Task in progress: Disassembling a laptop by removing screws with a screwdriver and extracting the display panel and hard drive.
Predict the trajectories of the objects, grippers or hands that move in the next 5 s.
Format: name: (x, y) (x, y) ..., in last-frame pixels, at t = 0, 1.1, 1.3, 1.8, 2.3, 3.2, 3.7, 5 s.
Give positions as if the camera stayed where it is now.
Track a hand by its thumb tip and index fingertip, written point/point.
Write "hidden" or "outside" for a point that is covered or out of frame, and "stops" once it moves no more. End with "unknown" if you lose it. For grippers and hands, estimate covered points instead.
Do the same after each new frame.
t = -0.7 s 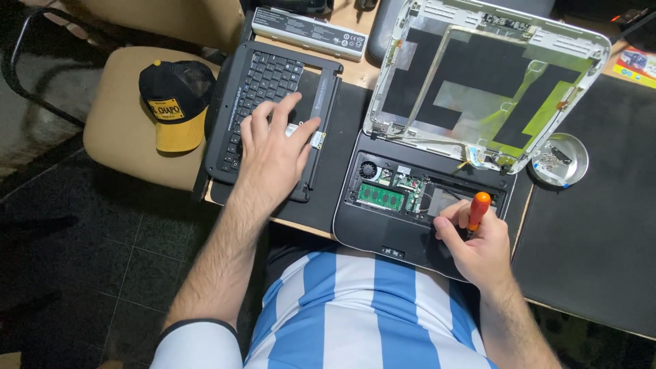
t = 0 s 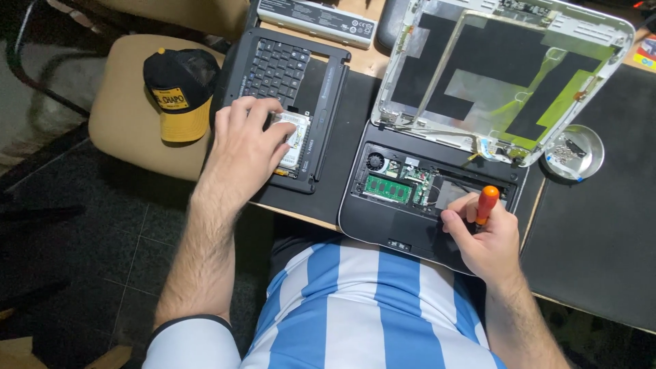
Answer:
orange-handled screwdriver: (486, 205) (445, 196) (443, 200) (460, 194) (482, 191) (476, 192) (457, 199) (554, 205)
green RAM module: (387, 190) (387, 190) (387, 190) (394, 192) (398, 178) (282, 138) stops
left hand: (284, 146)/(289, 132) (367, 177)/(378, 158) (366, 177)/(378, 158) (390, 184)/(387, 186) (392, 173)/(395, 175) (269, 136)/(265, 143) (397, 199)/(393, 182) (390, 157)/(381, 119)
right hand: (449, 214)/(465, 221) (422, 199)/(435, 185) (421, 200)/(433, 188) (436, 195)/(447, 184) (455, 189)/(470, 180) (450, 191)/(466, 182) (440, 199)/(455, 188) (564, 210)/(570, 208)

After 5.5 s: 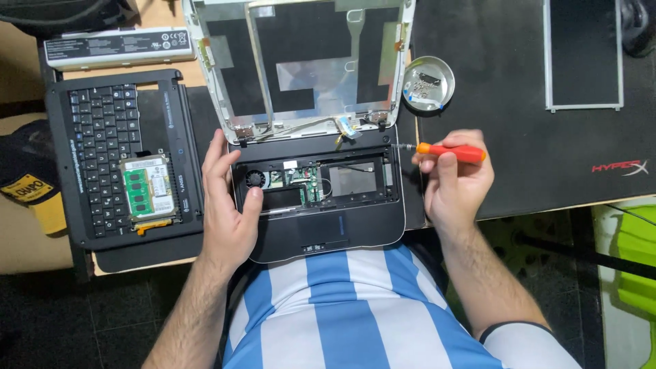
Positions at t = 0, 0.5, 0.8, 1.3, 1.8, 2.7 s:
orange-handled screwdriver: (443, 152) (411, 142) (412, 140) (407, 145) (410, 133) (414, 133)
left hand: (259, 187)/(240, 151) (256, 190)/(245, 157) (258, 189)/(247, 158) stops
right hand: (446, 149)/(447, 143) (393, 142)/(401, 131) (393, 140)/(407, 130) (402, 147)/(392, 131) (428, 122)/(397, 114) (419, 130)/(413, 115)

